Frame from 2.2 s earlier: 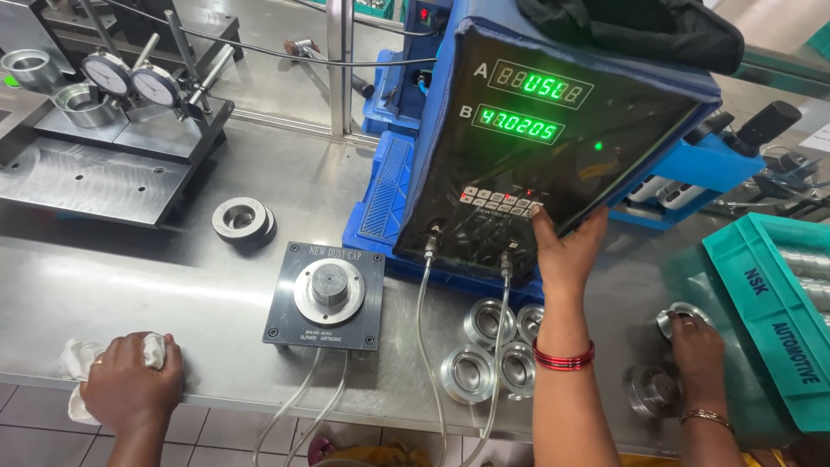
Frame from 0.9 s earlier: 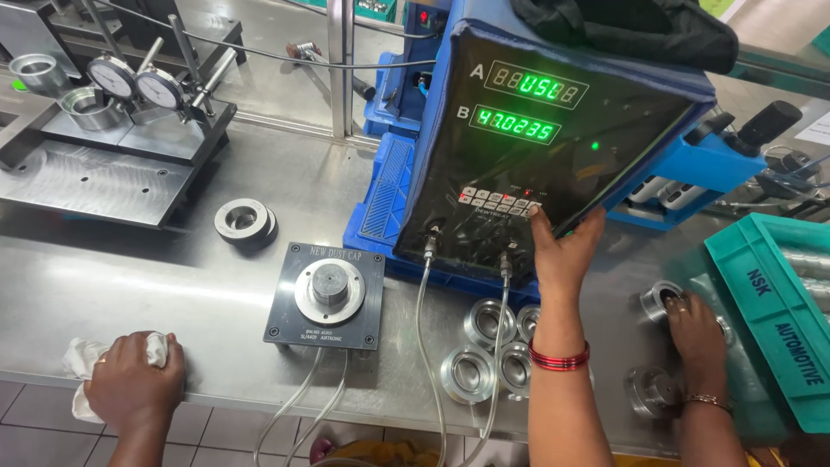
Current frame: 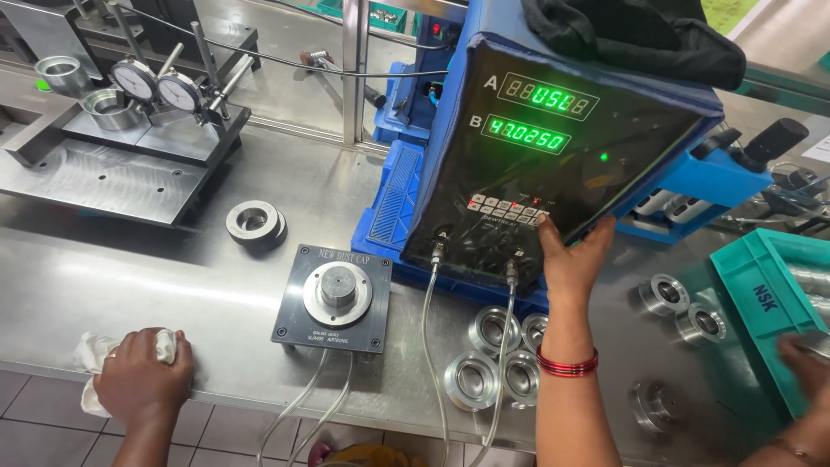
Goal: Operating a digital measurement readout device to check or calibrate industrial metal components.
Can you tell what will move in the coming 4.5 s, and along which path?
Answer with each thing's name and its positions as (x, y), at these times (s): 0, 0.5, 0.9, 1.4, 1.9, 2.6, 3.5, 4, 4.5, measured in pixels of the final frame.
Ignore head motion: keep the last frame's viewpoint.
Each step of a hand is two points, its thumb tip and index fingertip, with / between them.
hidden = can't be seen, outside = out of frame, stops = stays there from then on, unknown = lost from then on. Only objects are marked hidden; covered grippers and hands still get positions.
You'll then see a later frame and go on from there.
right hand: (541, 215)/(591, 197) (540, 216)/(588, 194) (541, 216)/(582, 198) (541, 215)/(584, 194) (538, 220)/(580, 199) (538, 219)/(579, 201) (537, 219)/(575, 202) stops

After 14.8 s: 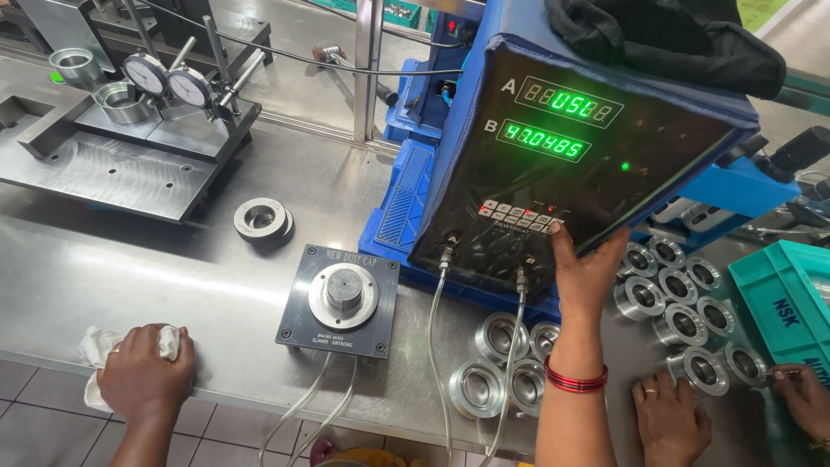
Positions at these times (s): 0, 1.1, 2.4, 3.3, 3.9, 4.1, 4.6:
left hand: (180, 334)/(164, 338) (189, 337)/(173, 339) (182, 344)/(171, 356) stops

